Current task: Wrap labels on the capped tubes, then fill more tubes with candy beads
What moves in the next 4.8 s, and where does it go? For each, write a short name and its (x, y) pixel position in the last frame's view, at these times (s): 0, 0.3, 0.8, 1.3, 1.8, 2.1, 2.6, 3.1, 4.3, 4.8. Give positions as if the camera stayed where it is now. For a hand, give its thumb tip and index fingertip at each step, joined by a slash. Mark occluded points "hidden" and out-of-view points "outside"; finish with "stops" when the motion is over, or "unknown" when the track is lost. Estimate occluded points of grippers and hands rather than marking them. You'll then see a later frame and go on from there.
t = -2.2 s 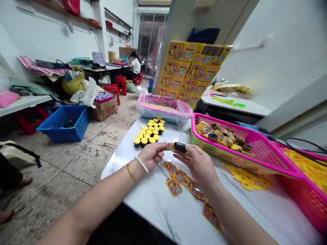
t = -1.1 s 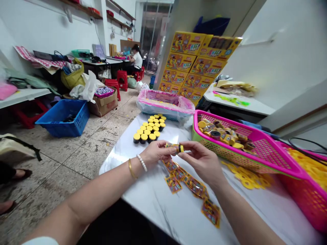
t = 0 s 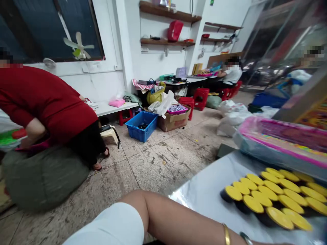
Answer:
black tube with yellow cap: (301, 226) (301, 226) (301, 226) (301, 226) (301, 226) (301, 226) (299, 230) outside stops

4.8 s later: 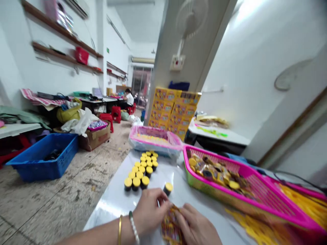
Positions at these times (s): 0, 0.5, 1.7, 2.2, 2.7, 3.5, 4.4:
black tube with yellow cap: (168, 189) (168, 189) (168, 189) (168, 189) (168, 189) (172, 190) (177, 201)
orange printed label sleeve: (172, 212) (174, 203) hidden hidden (171, 203) (166, 197) (166, 196)
left hand: (169, 202)/(170, 205) (174, 208)/(170, 207) unknown

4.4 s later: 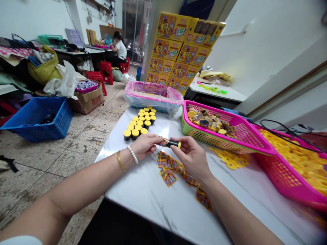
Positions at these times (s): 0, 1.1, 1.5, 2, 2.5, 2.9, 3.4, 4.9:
black tube with yellow cap: (174, 144) (176, 145) (174, 147) (176, 149) (170, 147) (169, 149) (171, 155) (169, 155)
orange printed label sleeve: (165, 142) (166, 141) (164, 143) (167, 146) (167, 147) (166, 148) (170, 154) (168, 154)
left hand: (165, 139)/(164, 142) (165, 134)/(162, 137) (175, 145)/(168, 145) (175, 149)/(173, 146) (173, 139)/(170, 147) (178, 147)/(170, 151) (175, 143)/(166, 153) (175, 144)/(167, 154)
right hand: (171, 146)/(174, 142) (174, 147)/(178, 141) (177, 152)/(176, 141) (181, 155)/(181, 145) (175, 153)/(173, 146) (171, 149)/(170, 146) (174, 153)/(171, 149) (172, 155)/(170, 151)

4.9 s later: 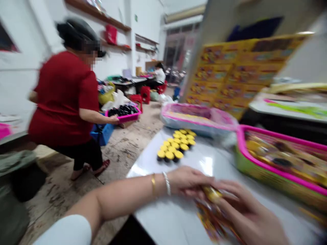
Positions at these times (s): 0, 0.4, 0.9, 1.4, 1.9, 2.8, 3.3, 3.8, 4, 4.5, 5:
black tube with yellow cap: (178, 157) (178, 157) (178, 157) (178, 157) (178, 157) (178, 157) (178, 157) (178, 157) (178, 157) (178, 157) (201, 159)
orange printed label sleeve: hidden hidden hidden (204, 198) (225, 192) (222, 186) (216, 187) (236, 205) outside (226, 239) (221, 190)
left hand: (223, 183)/(211, 192) (217, 174)/(209, 191) (215, 178)/(210, 185) (212, 181)/(203, 183) (214, 180)/(207, 177) (209, 172)/(204, 171) (214, 176)/(211, 179) (235, 207)/(224, 202) outside/(226, 242) (232, 241)/(225, 233) (221, 187)/(214, 188)
right hand: (217, 196)/(214, 189) (215, 199)/(214, 189) (278, 171)/(291, 158) (213, 197)/(212, 201) (221, 186)/(224, 199) (220, 185)/(225, 200) (219, 185)/(223, 201) (228, 170)/(225, 177) (184, 163)/(188, 160) (187, 163)/(186, 155) (201, 161)/(204, 152)

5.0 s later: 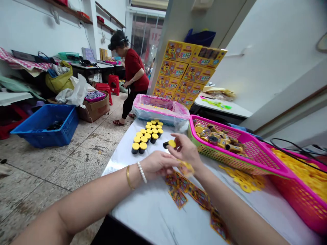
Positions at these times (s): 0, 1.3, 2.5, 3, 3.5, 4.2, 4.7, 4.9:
black tube with yellow cap: (169, 144) (181, 161) (182, 169) (184, 176) hidden hidden hidden hidden
orange printed label sleeve: (185, 168) (175, 158) (179, 168) (182, 176) hidden hidden hidden hidden
black tube with yellow cap: (143, 148) (143, 148) (143, 148) (143, 148) (143, 148) (165, 150) (169, 151) (169, 151)
left hand: (185, 165)/(180, 167) (186, 159)/(180, 159) (189, 162)/(178, 166) (187, 162)/(182, 176) (197, 182)/(184, 185) (179, 183)/(175, 184) (172, 168)/(173, 169) (174, 167)/(176, 169)
right hand: (169, 147)/(170, 138) (183, 166)/(184, 156) (187, 169)/(179, 166) (186, 177)/(186, 171) unknown

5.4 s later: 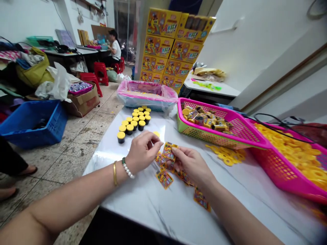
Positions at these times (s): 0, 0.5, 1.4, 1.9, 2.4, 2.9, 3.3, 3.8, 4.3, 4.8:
black tube with yellow cap: (156, 136) (156, 136) (160, 133) (165, 130) (163, 133) (171, 145) (169, 149) (164, 149) (162, 148) (163, 155)
orange printed label sleeve: (169, 150) (168, 149) (155, 135) (154, 132) (155, 134) (160, 143) (165, 148) (161, 148) (159, 147) (162, 153)
left hand: (161, 142)/(160, 144) (167, 146)/(166, 152) (153, 135)/(154, 134) (152, 133)/(154, 131) (155, 130)/(152, 133) (166, 152)/(166, 144) (170, 152)/(170, 149) (169, 145)/(164, 148) (167, 138)/(161, 148) (168, 140)/(163, 156)
right hand: (168, 147)/(169, 157) (171, 144)/(170, 157) (157, 135)/(157, 130) (167, 129)/(168, 126) (165, 132)/(166, 128) (174, 150)/(173, 139) (175, 155)/(170, 148) (165, 156)/(165, 148) (167, 152)/(163, 146) (167, 156)/(168, 151)

